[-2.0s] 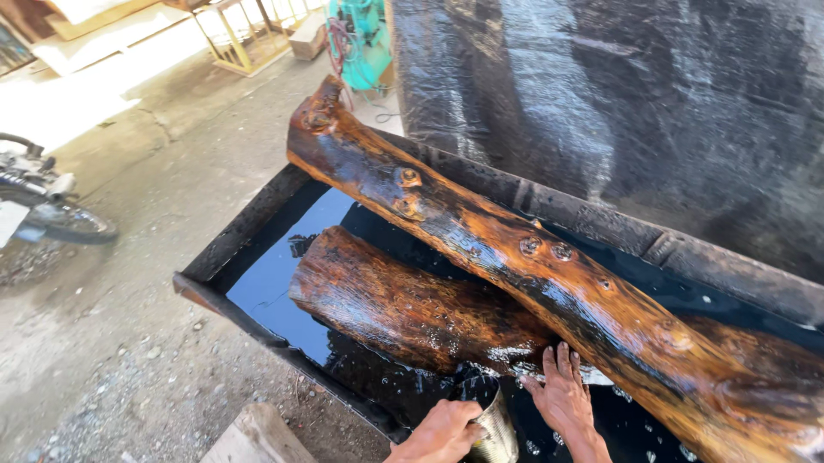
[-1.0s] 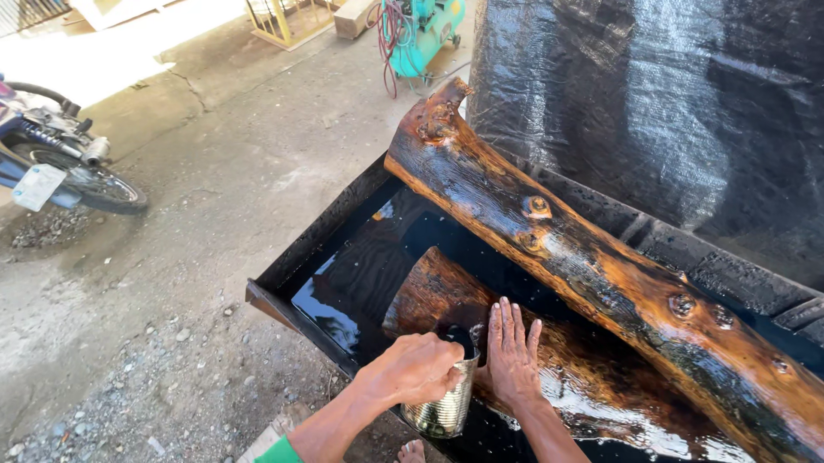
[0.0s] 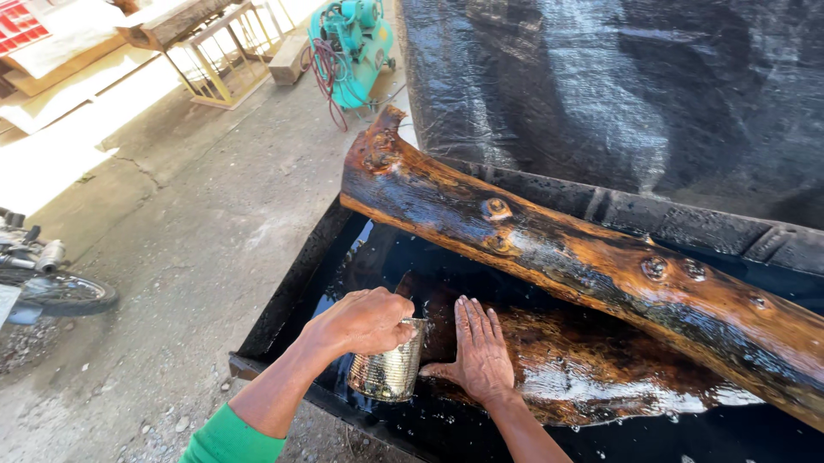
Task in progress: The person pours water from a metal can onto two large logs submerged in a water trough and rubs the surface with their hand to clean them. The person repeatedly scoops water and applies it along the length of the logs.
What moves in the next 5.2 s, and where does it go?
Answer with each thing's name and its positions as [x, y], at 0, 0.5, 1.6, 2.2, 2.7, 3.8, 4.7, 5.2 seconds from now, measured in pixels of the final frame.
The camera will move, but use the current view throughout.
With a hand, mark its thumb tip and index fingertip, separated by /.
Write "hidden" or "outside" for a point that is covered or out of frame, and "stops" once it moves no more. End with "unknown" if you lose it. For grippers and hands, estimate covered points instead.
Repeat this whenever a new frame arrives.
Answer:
ribbed metal can: [388, 359] [408, 386] outside outside outside [524, 394] [525, 277] [524, 251]
left hand: [408, 334]/[394, 330] [437, 361]/[417, 355] outside outside outside [526, 385]/[513, 385] [546, 252]/[540, 255] [546, 225]/[542, 225]
right hand: [423, 374]/[460, 298] [444, 374]/[471, 309] [669, 427]/[659, 370] [663, 420]/[652, 365] [651, 415]/[653, 365] [638, 391]/[644, 352] [564, 275]/[586, 215] [554, 270]/[588, 216]

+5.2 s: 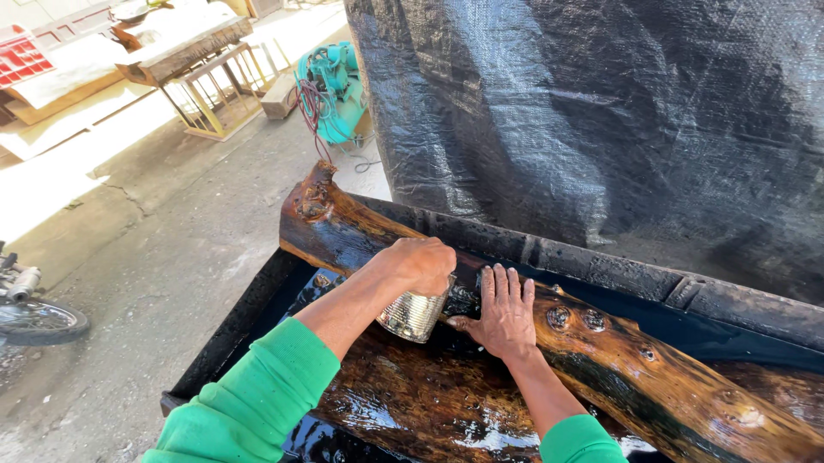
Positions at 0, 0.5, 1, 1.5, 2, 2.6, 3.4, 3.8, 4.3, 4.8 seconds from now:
ribbed metal can: [415, 305] [432, 315] [412, 316] [415, 310] [414, 309] [408, 307] [415, 309] stops
left hand: [433, 281]/[435, 280] [461, 296]/[454, 293] [436, 294]/[434, 293] [436, 286]/[434, 288] [441, 291]/[436, 288] [428, 286]/[428, 283] stops
right hand: [458, 319]/[490, 269] [467, 314]/[488, 269] [450, 315]/[487, 268] [441, 318]/[488, 267] [455, 306]/[485, 268] [462, 304]/[465, 263] [458, 309]/[464, 264] [458, 310]/[459, 268] [465, 309]/[463, 272] [467, 313]/[459, 262]

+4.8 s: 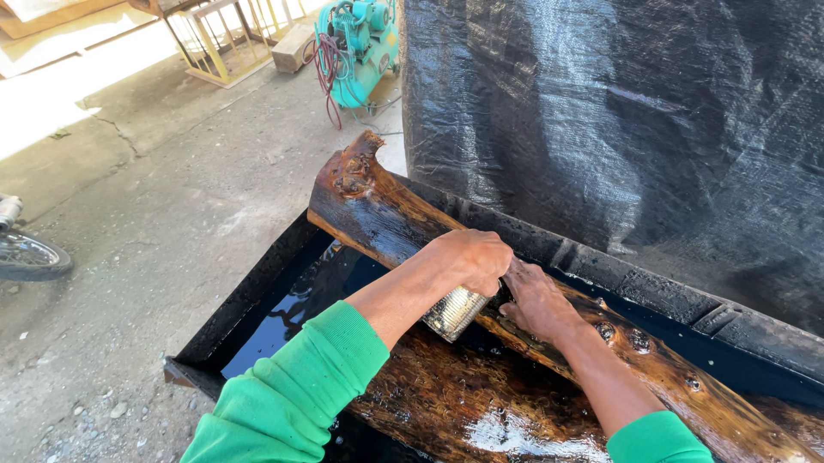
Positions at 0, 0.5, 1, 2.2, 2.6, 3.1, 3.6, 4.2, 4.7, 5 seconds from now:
ribbed metal can: [457, 306] [456, 307] [457, 308] [448, 305] [458, 310] [453, 323] [442, 387] [460, 421] [446, 429] [443, 430]
left hand: [477, 283]/[473, 282] [479, 285]/[478, 283] [478, 285]/[478, 282] [479, 291]/[484, 285] [489, 297]/[490, 295] [485, 307]/[483, 305] [448, 396]/[435, 392] outside/[461, 445] outside/[424, 447] [412, 444]/[405, 438]
right hand: [501, 315]/[501, 260] [494, 316]/[500, 261] [492, 319]/[502, 263] [474, 311]/[493, 264] [498, 307]/[492, 280] [487, 314]/[502, 263] [527, 328]/[520, 295] [514, 377]/[521, 328] [484, 376]/[512, 327] [476, 383]/[502, 334]

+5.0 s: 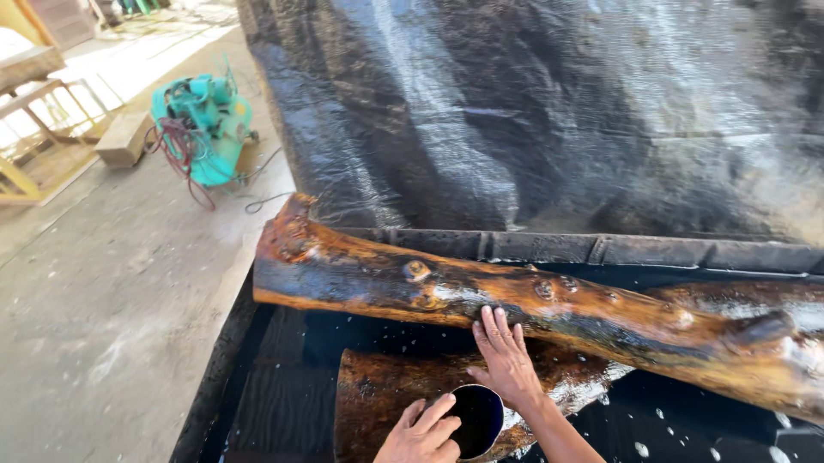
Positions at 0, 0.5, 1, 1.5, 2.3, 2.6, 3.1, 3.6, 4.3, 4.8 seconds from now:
ribbed metal can: [469, 422] [298, 412] [294, 456] [309, 457] [292, 459] [301, 449] [330, 460] outside [464, 449] [544, 414]
left hand: [449, 450]/[441, 449] [298, 443]/[289, 431] [290, 452]/[276, 443] [302, 442]/[299, 428] outside outside outside/[318, 458] outside [466, 445]/[448, 434] [551, 396]/[536, 387]
right hand: [472, 372]/[475, 321] [453, 404]/[463, 370] [454, 406]/[464, 371] [455, 404]/[465, 370] [439, 401]/[452, 364] [413, 404]/[433, 365] [412, 405]/[433, 367] [418, 406]/[433, 370] [515, 409]/[534, 379] [543, 408]/[567, 381]

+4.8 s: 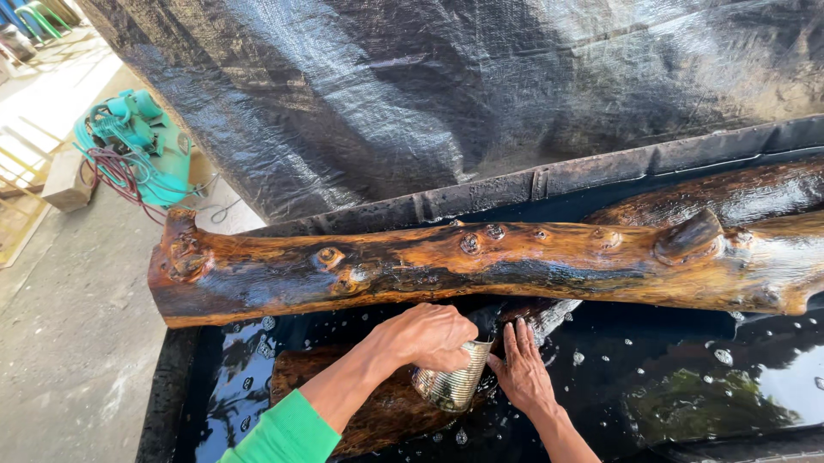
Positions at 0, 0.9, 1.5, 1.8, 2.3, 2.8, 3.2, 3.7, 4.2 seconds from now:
ribbed metal can: [452, 374] [255, 326] [315, 299] [313, 306] [204, 417] [264, 450] [270, 451] [207, 415] [129, 326]
left hand: [455, 355]/[443, 348] [279, 293]/[262, 295] [328, 279]/[326, 276] [323, 280]/[316, 283] [197, 403]/[177, 409] [258, 427]/[251, 426] [264, 430]/[270, 419] [217, 420]/[194, 431] [136, 315]/[112, 309]
right hand: [489, 356]/[511, 324] [358, 294]/[372, 238] [375, 285]/[375, 236] [379, 285]/[376, 236] stops

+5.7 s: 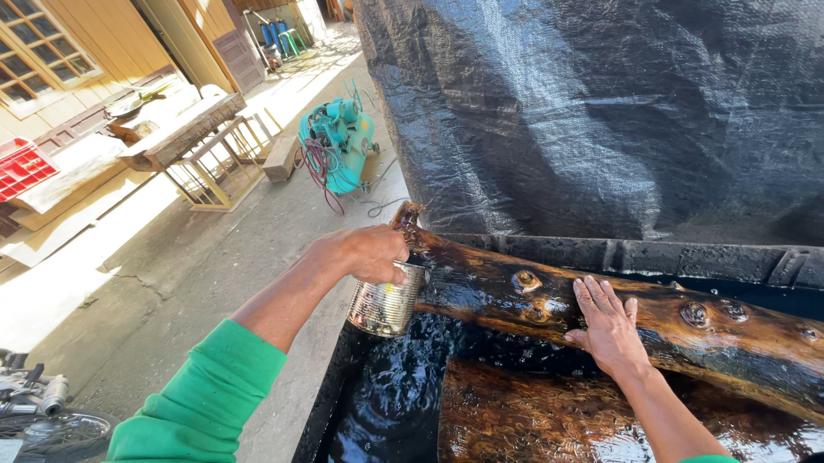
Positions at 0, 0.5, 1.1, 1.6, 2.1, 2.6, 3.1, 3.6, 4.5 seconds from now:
ribbed metal can: [386, 297] [434, 294] [503, 312] [548, 321] [706, 338] outside [645, 445] [407, 432] [433, 454]
left hand: [402, 283]/[388, 269] [453, 280]/[440, 265] [530, 297]/[518, 286] [587, 304]/[568, 298] [768, 328]/[740, 316] outside [619, 441]/[596, 444] [383, 441]/[379, 451] [420, 429]/[417, 437]
right hand: [567, 337]/[577, 280] [569, 338]/[577, 280] [573, 336]/[583, 281] [597, 347]/[607, 291] [755, 385]/[783, 322] outside [688, 457]/[705, 403] [528, 451]/[562, 394] [524, 456]/[561, 397]

